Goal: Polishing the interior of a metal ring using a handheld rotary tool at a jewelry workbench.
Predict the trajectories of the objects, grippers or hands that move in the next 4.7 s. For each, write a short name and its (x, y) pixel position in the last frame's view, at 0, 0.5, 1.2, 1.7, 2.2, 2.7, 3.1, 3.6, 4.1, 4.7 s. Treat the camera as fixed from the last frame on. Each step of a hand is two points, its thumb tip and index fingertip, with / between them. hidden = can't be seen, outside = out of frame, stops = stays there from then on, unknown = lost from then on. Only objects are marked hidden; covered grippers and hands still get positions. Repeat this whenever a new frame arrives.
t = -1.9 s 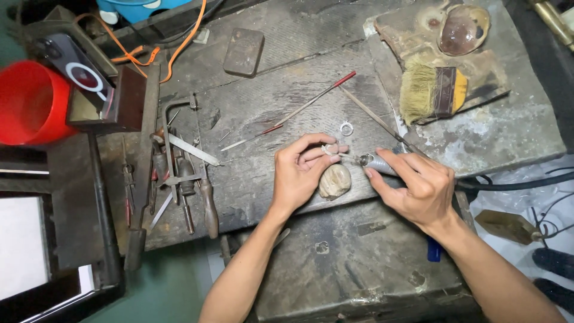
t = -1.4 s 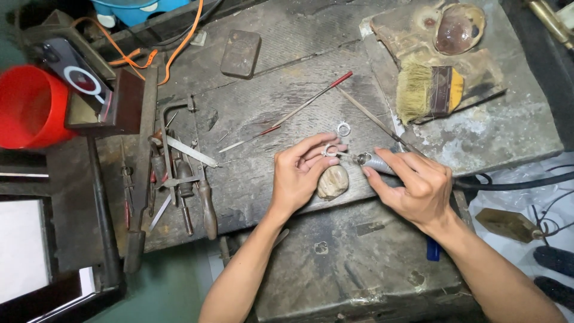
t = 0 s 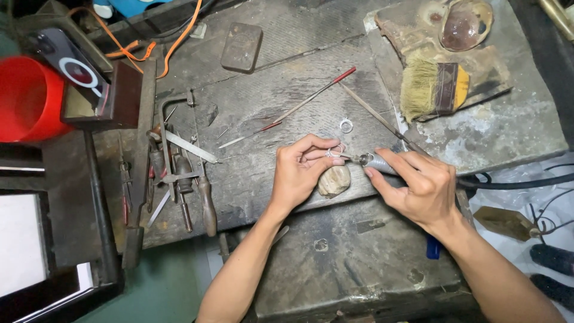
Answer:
gray handheld rotary tool: (379, 163) (382, 161) (380, 164) (379, 164) (379, 165) (379, 164) (381, 161) (395, 159) (386, 160) (385, 164)
right hand: (370, 165)/(378, 155) (372, 165)/(379, 155) (370, 165)/(377, 156) (370, 165)/(376, 156) (369, 167)/(375, 157) (370, 167)/(377, 157) (371, 165)/(377, 155) (384, 161)/(390, 148) (377, 164)/(381, 152) (376, 166)/(381, 155)

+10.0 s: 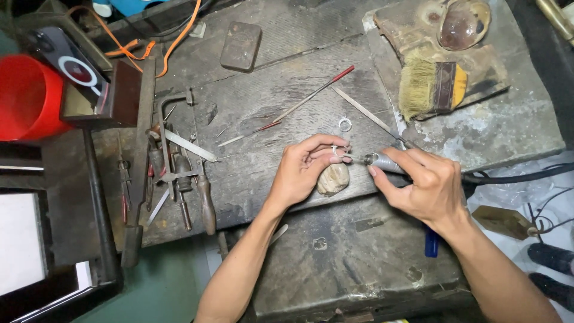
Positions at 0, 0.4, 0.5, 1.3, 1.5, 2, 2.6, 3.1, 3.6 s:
left hand: (340, 156)/(346, 141) (339, 156)/(344, 140) (339, 157)/(344, 140) (335, 159)/(332, 149) (337, 159)/(332, 151) (336, 159)/(330, 151) (335, 158)/(329, 149) (338, 157)/(335, 139) (339, 156)/(337, 139)

